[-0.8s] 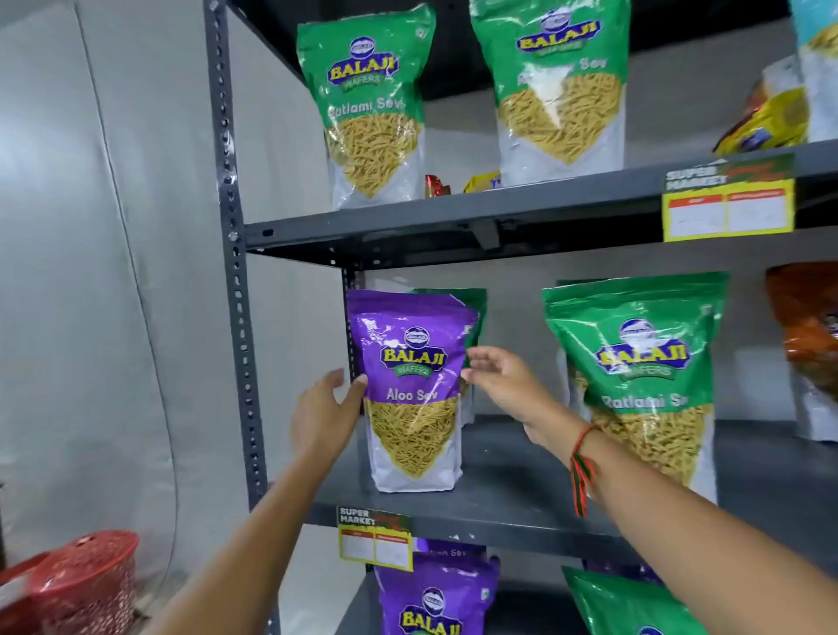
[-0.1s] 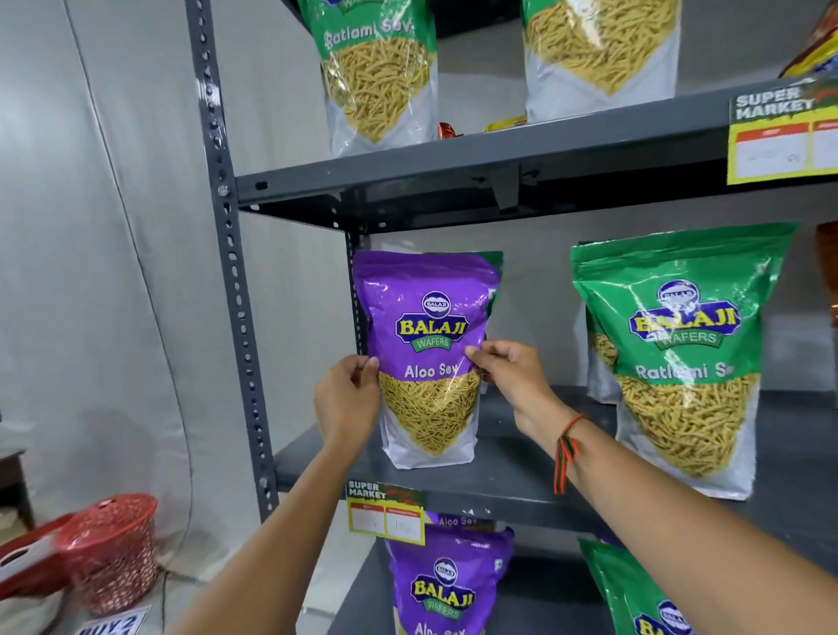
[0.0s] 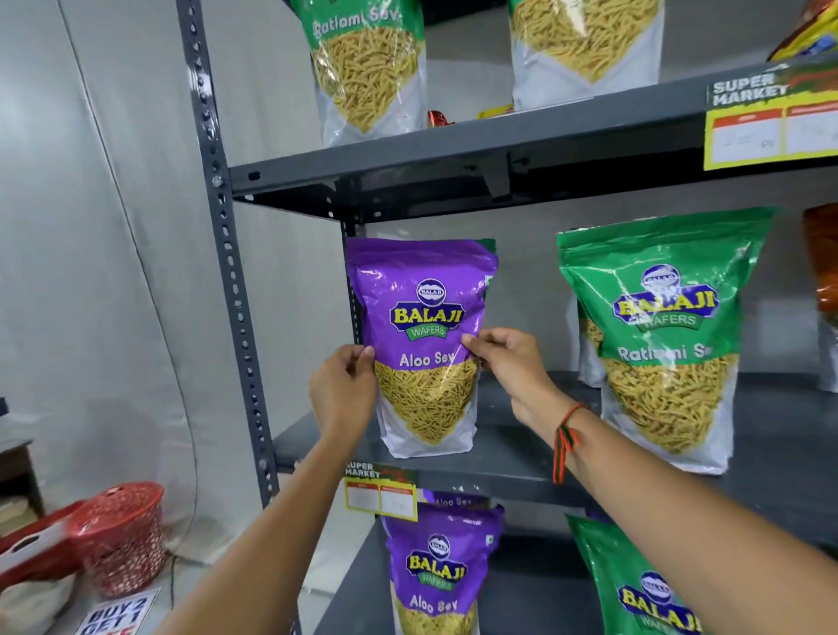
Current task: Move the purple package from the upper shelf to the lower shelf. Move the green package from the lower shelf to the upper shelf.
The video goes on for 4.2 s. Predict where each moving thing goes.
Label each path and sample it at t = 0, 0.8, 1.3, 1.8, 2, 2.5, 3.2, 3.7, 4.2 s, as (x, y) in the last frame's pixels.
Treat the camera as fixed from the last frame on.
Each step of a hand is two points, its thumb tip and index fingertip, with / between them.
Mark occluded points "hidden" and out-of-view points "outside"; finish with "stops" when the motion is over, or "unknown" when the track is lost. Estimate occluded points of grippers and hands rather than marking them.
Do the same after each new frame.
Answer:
purple Balaji Aloo Sev package: (424, 346) (517, 602) outside outside (520, 626) stops
green Balaji Ratlami Sev package: (644, 592) (644, 592) (644, 592) (644, 592) (644, 592) outside outside (495, 366) (422, 350)
left hand: (365, 345)/(372, 355) (432, 599)/(443, 621) outside outside outside (618, 627)/outside outside (429, 356)/(433, 363) (371, 334)/(372, 340)
right hand: (461, 340)/(462, 350) (570, 586)/(573, 598) (542, 623)/(545, 629) (560, 634)/(555, 604) (641, 626)/(639, 602) outside outside (576, 371)/(583, 374) (479, 351)/(477, 351)

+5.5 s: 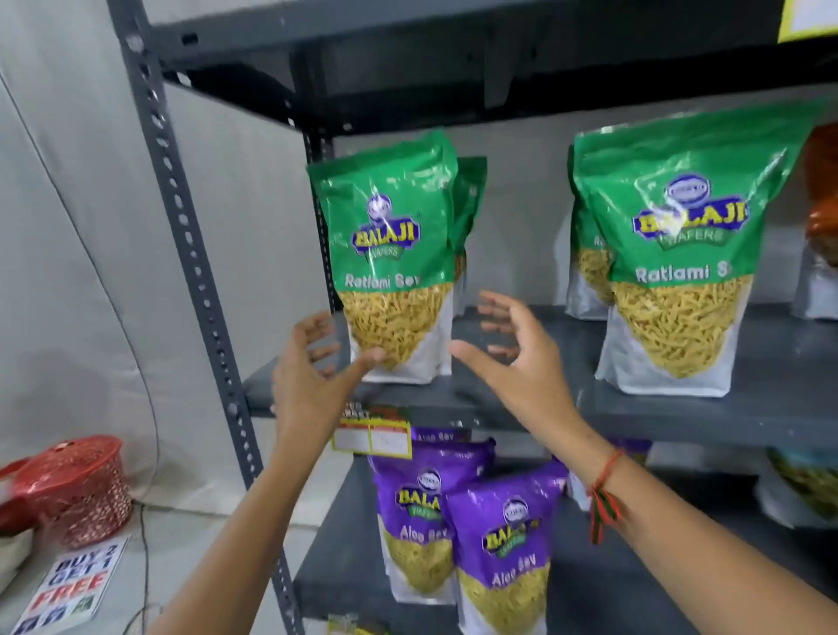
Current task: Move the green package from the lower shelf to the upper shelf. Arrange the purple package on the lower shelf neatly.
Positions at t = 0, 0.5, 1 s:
left hand: (386, 353)/(331, 317) (497, 600)/(450, 567) (518, 619)/(480, 585)
right hand: (452, 348)/(479, 299) (561, 552)/(569, 512) outside/(550, 589)

